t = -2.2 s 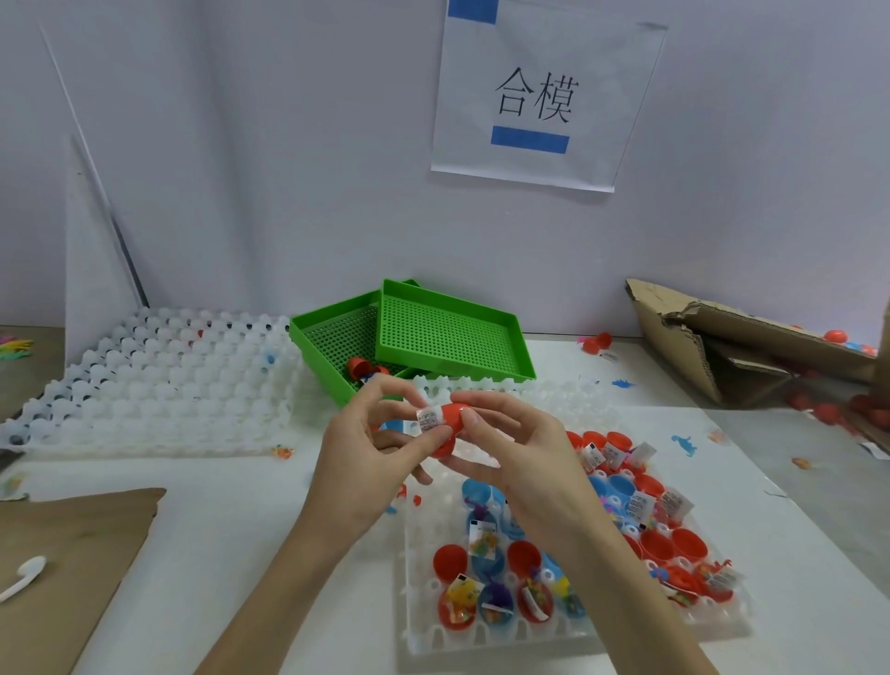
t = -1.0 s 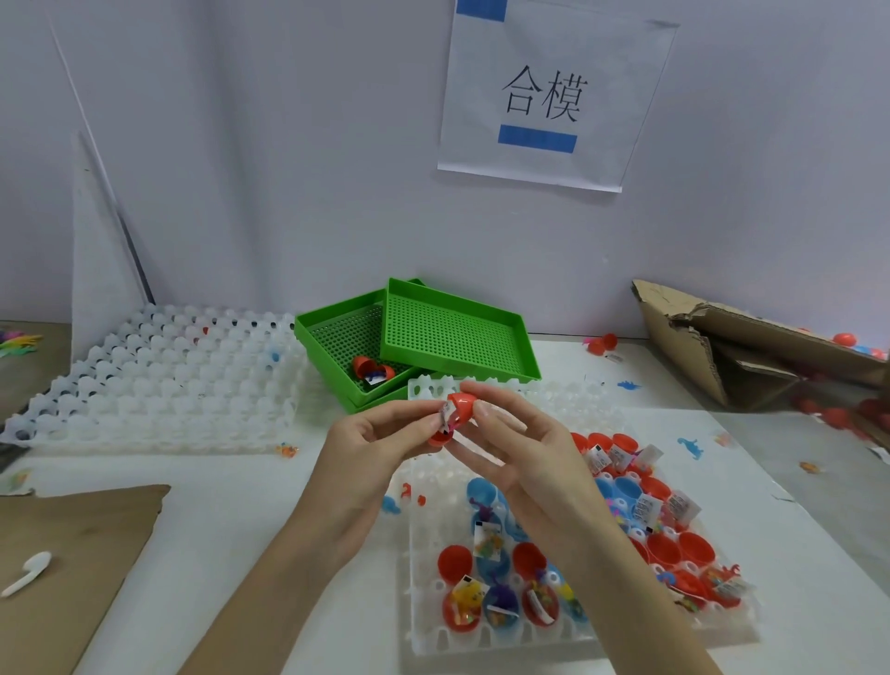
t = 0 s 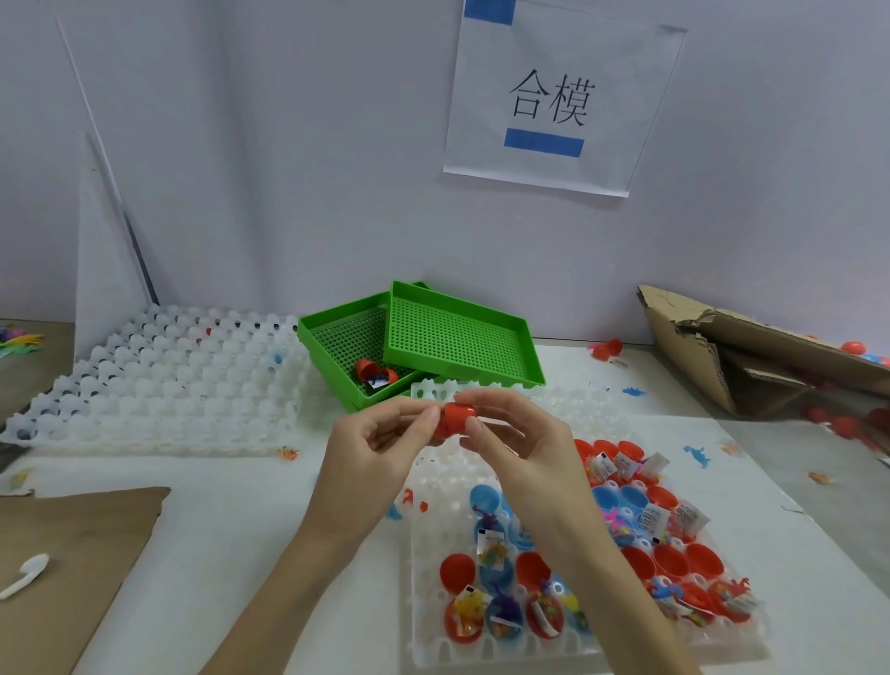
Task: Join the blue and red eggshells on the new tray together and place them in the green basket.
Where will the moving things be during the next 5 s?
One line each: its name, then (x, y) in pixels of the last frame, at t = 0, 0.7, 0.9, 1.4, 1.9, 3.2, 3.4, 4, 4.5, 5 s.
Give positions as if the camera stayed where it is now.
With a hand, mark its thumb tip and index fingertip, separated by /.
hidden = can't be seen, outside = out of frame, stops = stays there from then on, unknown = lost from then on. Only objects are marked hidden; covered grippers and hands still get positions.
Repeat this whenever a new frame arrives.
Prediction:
red plastic eggshell: (452, 420) (459, 404) (457, 407) (453, 414) (456, 419) (455, 408) (454, 407) (454, 411) (452, 406) (454, 413)
left hand: (439, 419)/(449, 410) (460, 425)/(449, 390) (457, 426)/(443, 395) (452, 428)/(444, 405) (444, 423)/(442, 414) (457, 429)/(451, 378) (456, 426)/(449, 380) (450, 433)/(450, 401) (447, 413)/(441, 389) (451, 425)/(451, 400)
right hand: (466, 421)/(456, 401) (485, 401)/(469, 377) (478, 405)/(466, 385) (470, 412)/(462, 394) (472, 413)/(460, 394) (474, 411)/(464, 383) (472, 412)/(459, 384) (476, 410)/(463, 390) stops

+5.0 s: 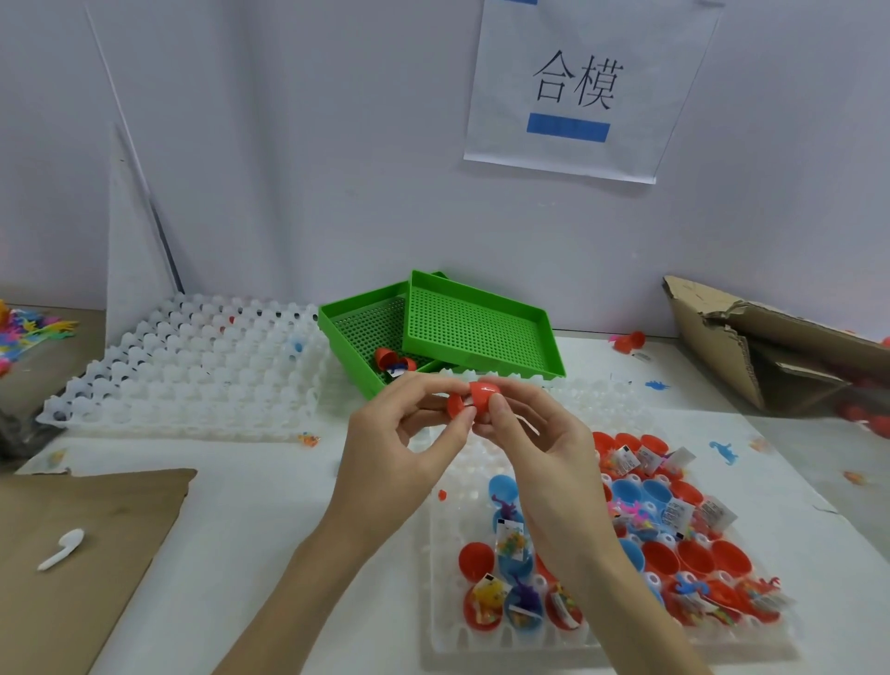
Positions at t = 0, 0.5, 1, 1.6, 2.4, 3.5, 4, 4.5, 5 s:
left hand: (471, 414)/(471, 389) (482, 414)/(470, 381) (479, 412)/(467, 380) (467, 401)/(466, 385) (467, 403)/(463, 379) (464, 407)/(474, 383) (466, 397)/(504, 405) (470, 408)/(500, 422) (460, 405)/(499, 423)
right hand: (494, 396)/(482, 380) (496, 399)/(484, 377) (497, 394)/(484, 371) (482, 414)/(475, 366) (472, 423)/(474, 367) (455, 431)/(483, 353) (454, 428)/(461, 362) (458, 428)/(462, 363) (457, 433)/(473, 357)

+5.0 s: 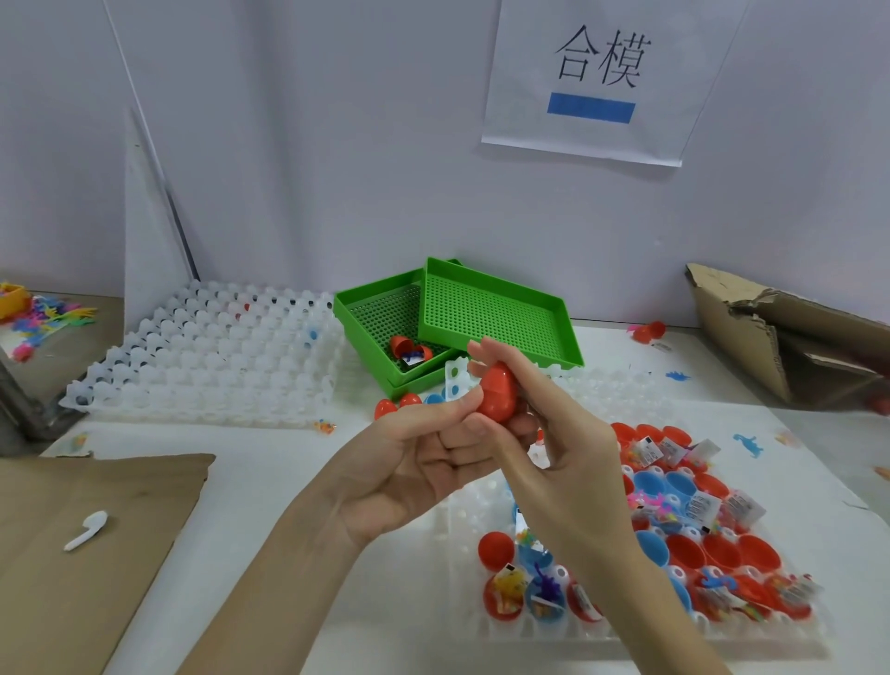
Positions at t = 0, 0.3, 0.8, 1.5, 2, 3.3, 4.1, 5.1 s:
left hand: (483, 393)/(521, 412) (490, 394)/(524, 410) (488, 389)/(528, 409) (493, 395)/(500, 396) (476, 386)/(490, 391) (487, 390)/(499, 409) (489, 387)/(496, 387) (514, 409)/(504, 400)
right hand: (478, 421)/(496, 344) (480, 420)/(492, 357) (478, 417)/(493, 364) (481, 419)/(508, 355) (516, 399)/(499, 360) (495, 413)/(494, 367) (488, 416)/(516, 356) (508, 411)/(513, 372)

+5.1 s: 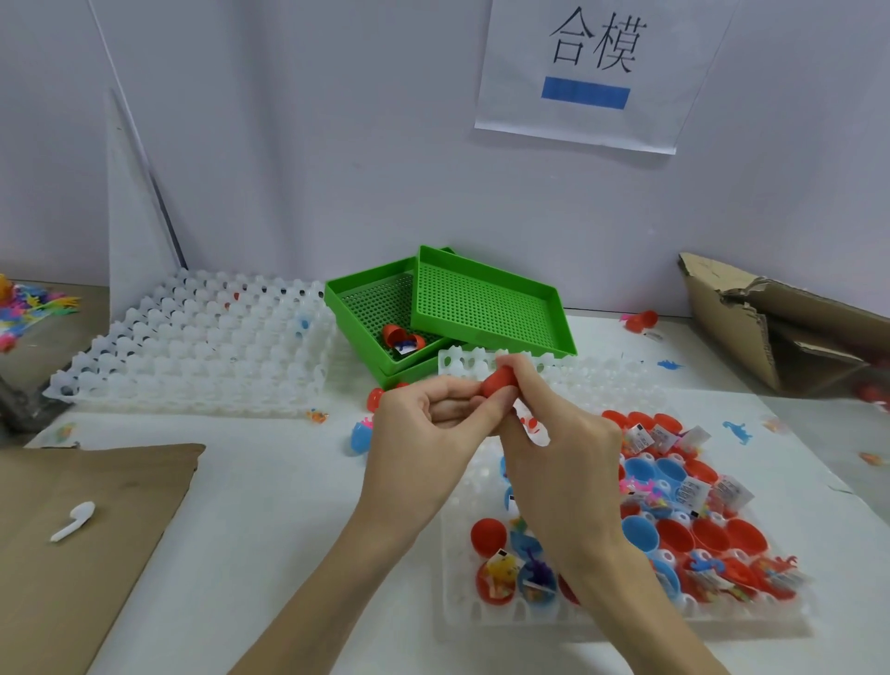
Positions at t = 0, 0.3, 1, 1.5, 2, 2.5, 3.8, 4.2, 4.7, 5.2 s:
red plastic eggshell: (498, 383) (490, 375) (497, 369) (491, 370) (489, 373) (489, 371) (404, 331) (396, 319) stops
left hand: (506, 396)/(497, 387) (499, 388)/(485, 379) (488, 396)/(493, 348) (482, 393)/(484, 346) (485, 396)/(485, 347) (483, 393)/(483, 342) (414, 326)/(397, 320) (380, 323)/(387, 304) (491, 413)/(491, 414) (544, 539)/(533, 518)
right hand: (501, 399)/(505, 360) (486, 403)/(501, 339) (519, 375)/(516, 342) (510, 381)/(505, 345) (507, 382)/(498, 347) (509, 382)/(500, 346) (546, 382)/(541, 327) (526, 411)/(510, 409) (510, 447)/(506, 452) (508, 450)/(504, 451)

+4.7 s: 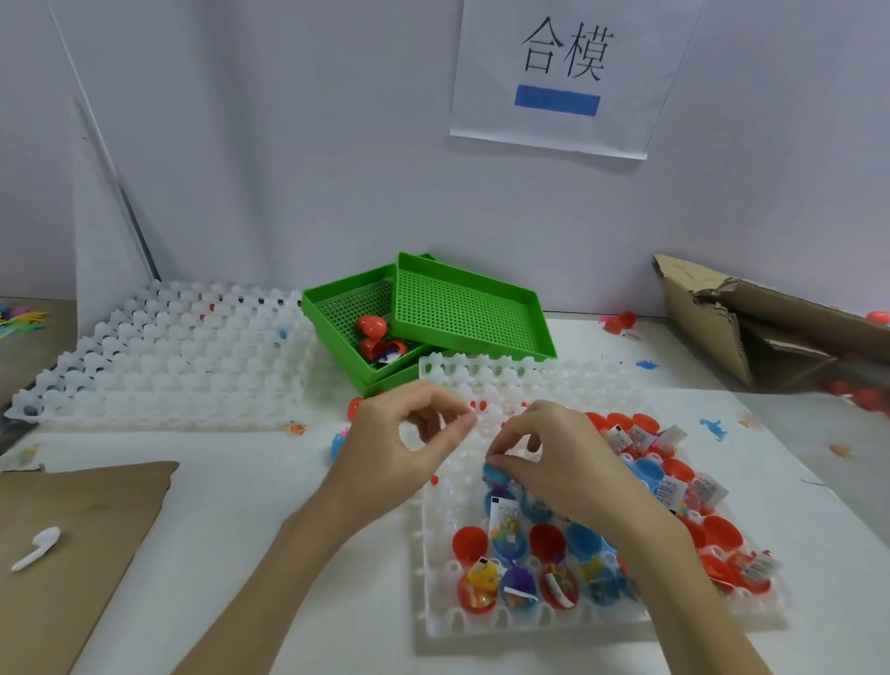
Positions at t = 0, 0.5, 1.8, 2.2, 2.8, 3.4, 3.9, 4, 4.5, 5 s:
blue plastic eggshell: (498, 486) (498, 486) (502, 493) (502, 488) (489, 420) (488, 419) (485, 425) (485, 419) stops
left hand: (470, 419)/(470, 421) (524, 545)/(514, 524) (505, 502)/(509, 471) (497, 495)/(499, 484) (476, 422)/(478, 415) (473, 417)/(482, 402) (482, 432)/(490, 405) (481, 439)/(495, 407) (496, 435)/(498, 399) (488, 429)/(498, 397)
right hand: (491, 453)/(487, 458) (489, 456)/(485, 457) (492, 450)/(493, 456) (495, 448)/(491, 452) (503, 395)/(499, 389) (503, 390)/(491, 385) (496, 395)/(486, 394) stops

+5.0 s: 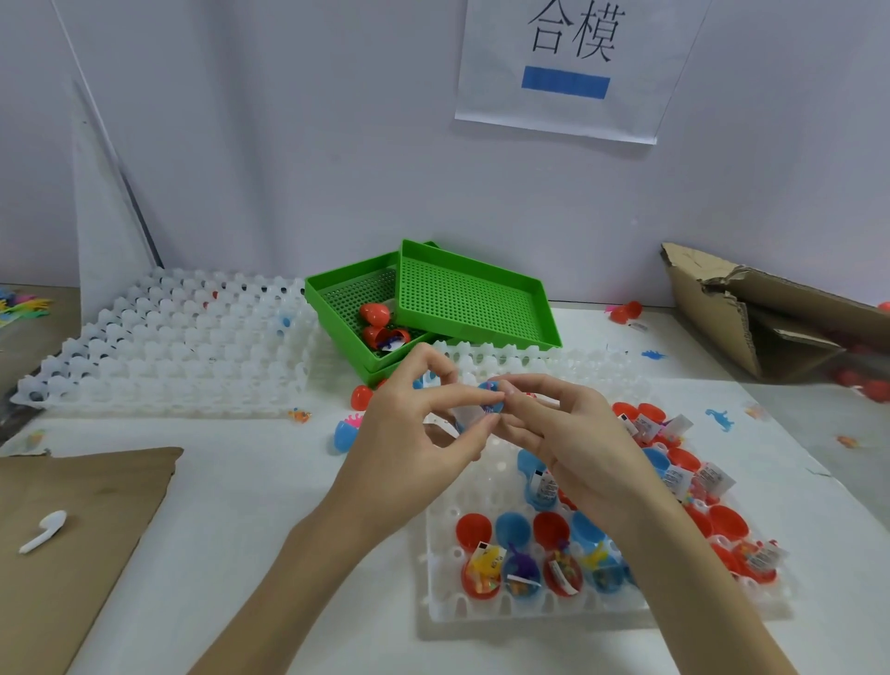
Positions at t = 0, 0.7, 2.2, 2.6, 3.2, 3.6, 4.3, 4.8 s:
blue plastic eggshell: (488, 402) (480, 396) (475, 401) (464, 400) (462, 396) (466, 397) (466, 385) (470, 372)
left hand: (493, 416)/(503, 385) (493, 415)/(487, 394) (471, 413)/(473, 392) (461, 398)/(460, 382) (461, 409)/(466, 395) (473, 414)/(475, 385) (454, 394)/(462, 369) (467, 385)/(462, 345)
right hand: (502, 383)/(491, 383) (503, 374)/(488, 368) (496, 371)/(480, 370) (484, 377)/(471, 363) (479, 384)/(476, 369) (483, 383)/(486, 378) (472, 391)/(476, 368) (489, 373)/(475, 353)

